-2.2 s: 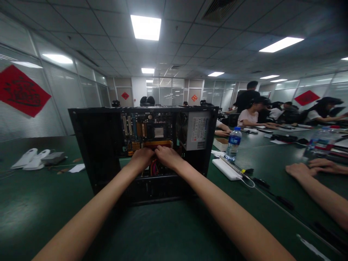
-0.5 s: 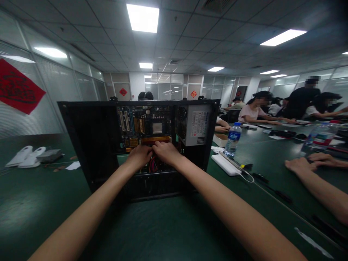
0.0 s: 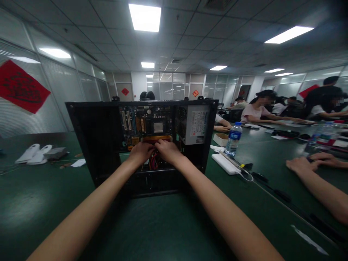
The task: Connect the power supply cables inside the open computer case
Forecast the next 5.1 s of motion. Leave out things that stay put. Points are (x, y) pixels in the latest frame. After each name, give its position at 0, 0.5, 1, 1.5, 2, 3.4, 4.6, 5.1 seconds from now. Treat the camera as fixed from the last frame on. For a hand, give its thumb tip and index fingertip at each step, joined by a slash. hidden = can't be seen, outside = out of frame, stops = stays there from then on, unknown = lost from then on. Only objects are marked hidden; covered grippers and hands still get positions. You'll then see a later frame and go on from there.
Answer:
multicolored power cable bundle with connector: (154, 159) (157, 157) (157, 157) (158, 157) (158, 157) (158, 159) (159, 162) (161, 158)
left hand: (154, 149)/(155, 150) (154, 150)/(156, 149) (154, 149)/(155, 149) (154, 151)/(156, 150) (153, 150)/(155, 150) (155, 152)/(153, 157) (157, 157)/(156, 157) (158, 167)/(156, 168)
right hand: (160, 150)/(157, 148) (166, 148)/(164, 149) (165, 149)/(165, 150) (166, 148)/(165, 150) (165, 149)/(165, 150) (164, 147)/(162, 148) (157, 152)/(152, 154) (161, 166)/(160, 171)

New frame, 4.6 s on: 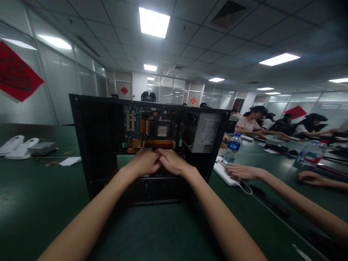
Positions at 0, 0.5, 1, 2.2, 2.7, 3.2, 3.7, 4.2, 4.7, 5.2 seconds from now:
multicolored power cable bundle with connector: (161, 167) (163, 163) (162, 165) (163, 151) (155, 162) (153, 160) (157, 160) (153, 159) (154, 157) (165, 153)
left hand: (159, 161)/(158, 162) (159, 172)/(158, 173) (164, 164)/(162, 168) (159, 140)/(159, 153) unknown
right hand: (160, 156)/(154, 158) (162, 171)/(160, 176) (162, 168)/(157, 168) (170, 137)/(166, 142) (156, 153)/(161, 162) (153, 162)/(155, 166) (159, 149)/(159, 154) (152, 156)/(151, 156) (150, 157)/(153, 162) (160, 145)/(161, 149)

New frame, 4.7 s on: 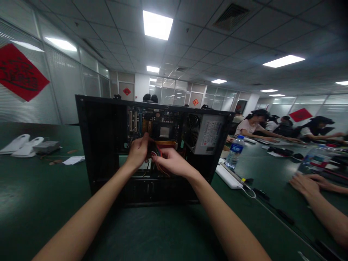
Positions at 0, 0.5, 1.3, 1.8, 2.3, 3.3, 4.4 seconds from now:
multicolored power cable bundle with connector: (156, 158) (166, 155) (165, 158) stops
left hand: (149, 133)/(154, 146) (161, 146)/(164, 140) (163, 149)/(169, 141) (162, 150)/(168, 141) (163, 151)/(168, 141) (162, 148)/(167, 140) (161, 149)/(166, 144)
right hand: (152, 158)/(155, 164) (162, 146)/(162, 151) (167, 141)/(167, 148) (168, 140)/(168, 149) (168, 141)/(169, 149) (169, 140)/(169, 147) (166, 143)/(165, 148)

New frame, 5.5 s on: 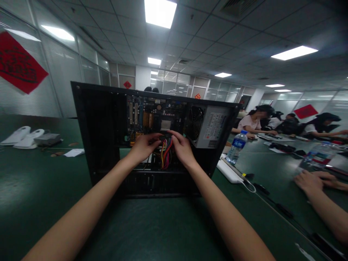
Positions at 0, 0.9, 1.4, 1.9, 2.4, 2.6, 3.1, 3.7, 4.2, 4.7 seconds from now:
multicolored power cable bundle with connector: (166, 152) (161, 154) (162, 154) (163, 155) (165, 152) (165, 153) (162, 155) (161, 157) (160, 157) (157, 158)
left hand: (161, 142)/(163, 136) (161, 145)/(166, 139) (157, 142)/(161, 136) (157, 142)/(156, 136) (160, 142)/(162, 139) (161, 144)/(164, 142) (159, 148)/(163, 148) (157, 149)/(159, 148) stops
right hand: (172, 137)/(166, 132) (169, 145)/(164, 136) (173, 149)/(169, 146) (173, 149)/(170, 145) (174, 147)/(169, 141) (174, 147)/(169, 141) (172, 150)/(168, 147) (171, 151)/(168, 148) (171, 152)/(168, 150) (168, 151)/(164, 151)

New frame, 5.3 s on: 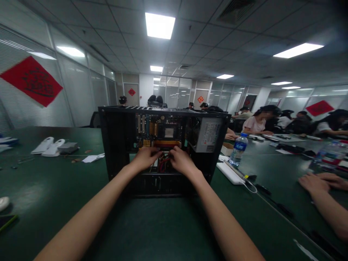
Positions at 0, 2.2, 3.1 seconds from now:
left hand: (162, 154)/(160, 157) (131, 178)/(133, 175) (162, 160)/(161, 167)

